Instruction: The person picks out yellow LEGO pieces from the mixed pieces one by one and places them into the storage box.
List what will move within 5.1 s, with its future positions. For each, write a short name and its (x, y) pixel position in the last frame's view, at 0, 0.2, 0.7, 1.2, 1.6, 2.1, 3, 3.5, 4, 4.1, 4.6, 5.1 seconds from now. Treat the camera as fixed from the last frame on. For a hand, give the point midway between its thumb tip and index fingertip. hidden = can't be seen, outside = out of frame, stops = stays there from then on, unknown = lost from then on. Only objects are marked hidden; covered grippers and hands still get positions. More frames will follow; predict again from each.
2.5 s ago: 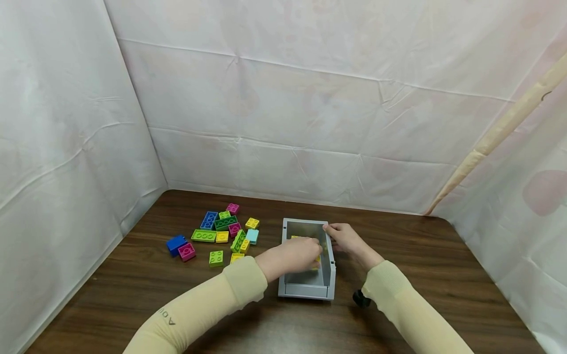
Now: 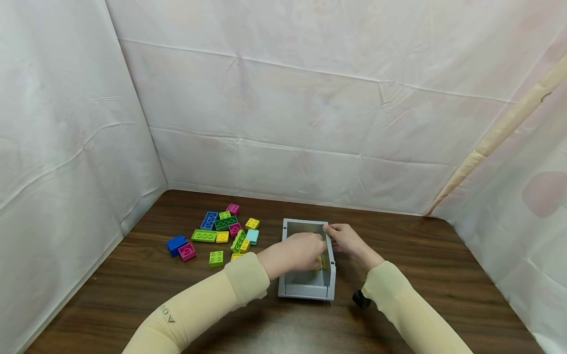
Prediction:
left hand: (318, 261) (320, 259) (316, 251) (305, 246) (285, 245) (264, 251) (240, 258) (239, 266) (239, 265) (239, 266) (240, 264) (243, 260)

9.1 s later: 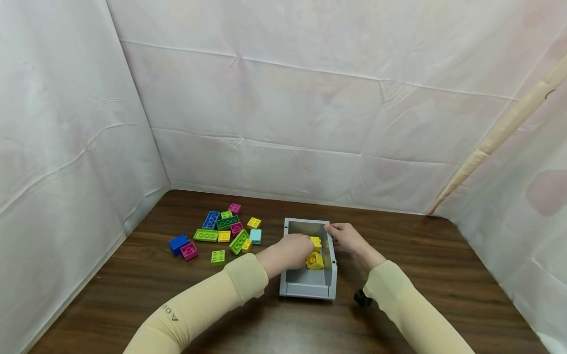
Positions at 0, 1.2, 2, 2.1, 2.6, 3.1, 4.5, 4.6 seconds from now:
left hand: (305, 262) (307, 263) (308, 263) (307, 261) (297, 248) (279, 244) (227, 240) (228, 239)

